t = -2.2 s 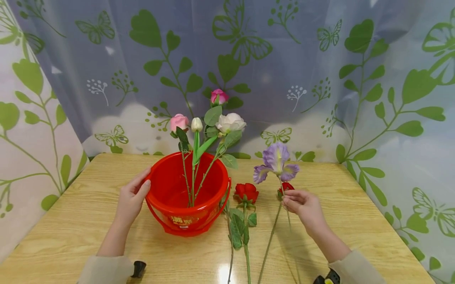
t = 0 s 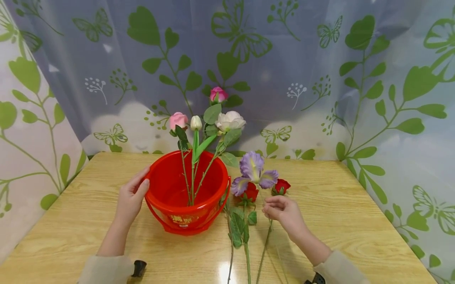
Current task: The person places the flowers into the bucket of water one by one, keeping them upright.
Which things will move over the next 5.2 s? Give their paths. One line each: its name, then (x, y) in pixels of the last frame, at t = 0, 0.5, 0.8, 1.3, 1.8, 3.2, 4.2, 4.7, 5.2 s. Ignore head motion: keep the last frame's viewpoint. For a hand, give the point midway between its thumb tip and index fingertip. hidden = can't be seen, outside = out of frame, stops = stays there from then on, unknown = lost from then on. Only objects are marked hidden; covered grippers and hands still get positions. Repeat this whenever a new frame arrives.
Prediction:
purple iris: (253, 173) (252, 174) (249, 171) (251, 148) (262, 106) (248, 89) (216, 126) (217, 126) (221, 126)
right hand: (263, 201) (261, 203) (258, 199) (259, 180) (262, 147) (233, 130) (212, 158) (210, 161) (221, 171)

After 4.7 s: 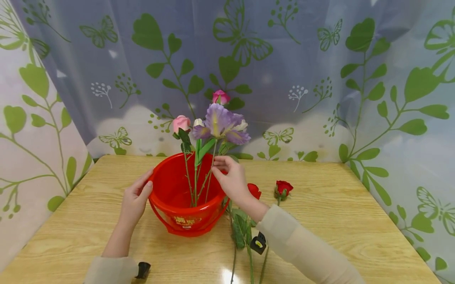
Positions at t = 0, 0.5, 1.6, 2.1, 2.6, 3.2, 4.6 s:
small red rose with bare stem: (283, 190) (283, 190) (283, 190) (283, 190) (283, 190) (282, 189) (300, 161)
right hand: (213, 162) (223, 173) (268, 206) (276, 209) (279, 211) (275, 210) (283, 189)

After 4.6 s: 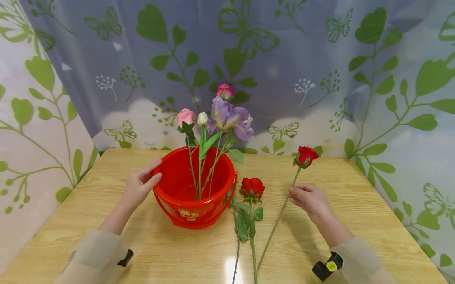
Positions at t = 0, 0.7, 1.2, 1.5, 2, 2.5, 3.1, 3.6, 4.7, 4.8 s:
small red rose with bare stem: (306, 157) (311, 124) (320, 100) (309, 93) (258, 97) (217, 109) (193, 120) (182, 119) (170, 124) (170, 124)
right hand: (287, 185) (284, 160) (278, 135) (264, 127) (230, 138) (207, 149) (196, 158) (193, 159) (222, 173) (229, 176)

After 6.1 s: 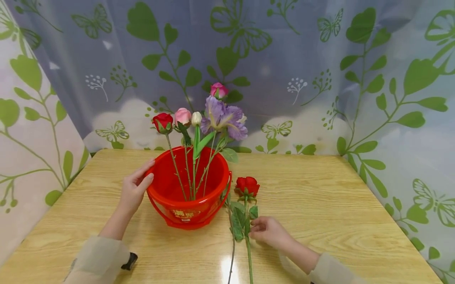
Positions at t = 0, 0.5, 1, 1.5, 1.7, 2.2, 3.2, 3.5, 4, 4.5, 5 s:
large red rose with leafy stem: (247, 189) (247, 188) (248, 188) (260, 180) (267, 174) (278, 154) (269, 103) (271, 80) (266, 65) (217, 90) (199, 108)
right hand: (248, 224) (246, 225) (246, 226) (251, 218) (254, 213) (259, 200) (246, 167) (241, 149) (223, 130) (203, 153) (199, 165)

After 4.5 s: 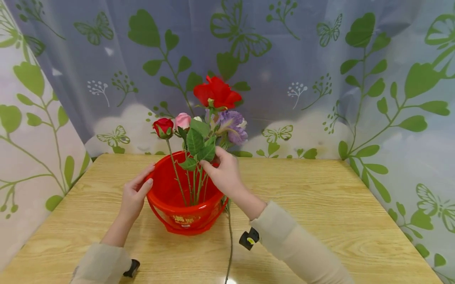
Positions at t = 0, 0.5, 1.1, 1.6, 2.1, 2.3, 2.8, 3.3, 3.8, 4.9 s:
large red rose with leafy stem: (216, 95) (199, 113) (192, 130) stops
right hand: (203, 157) (199, 169) (202, 178) (219, 191) (228, 200) (230, 202) (232, 212) (234, 221) (231, 227) (226, 222)

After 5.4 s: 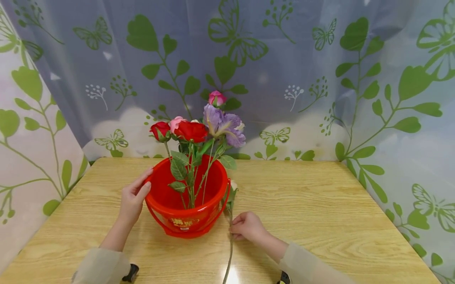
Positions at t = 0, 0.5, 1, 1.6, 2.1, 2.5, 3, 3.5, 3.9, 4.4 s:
peach rose with long stem: (231, 223) (239, 215) (239, 210) (235, 204) (239, 193) (241, 187) (244, 179) (249, 158) (256, 139) (252, 137)
right hand: (230, 223) (238, 216) (237, 213) (234, 207) (236, 197) (237, 192) (240, 187) (242, 169) (246, 148) (240, 149)

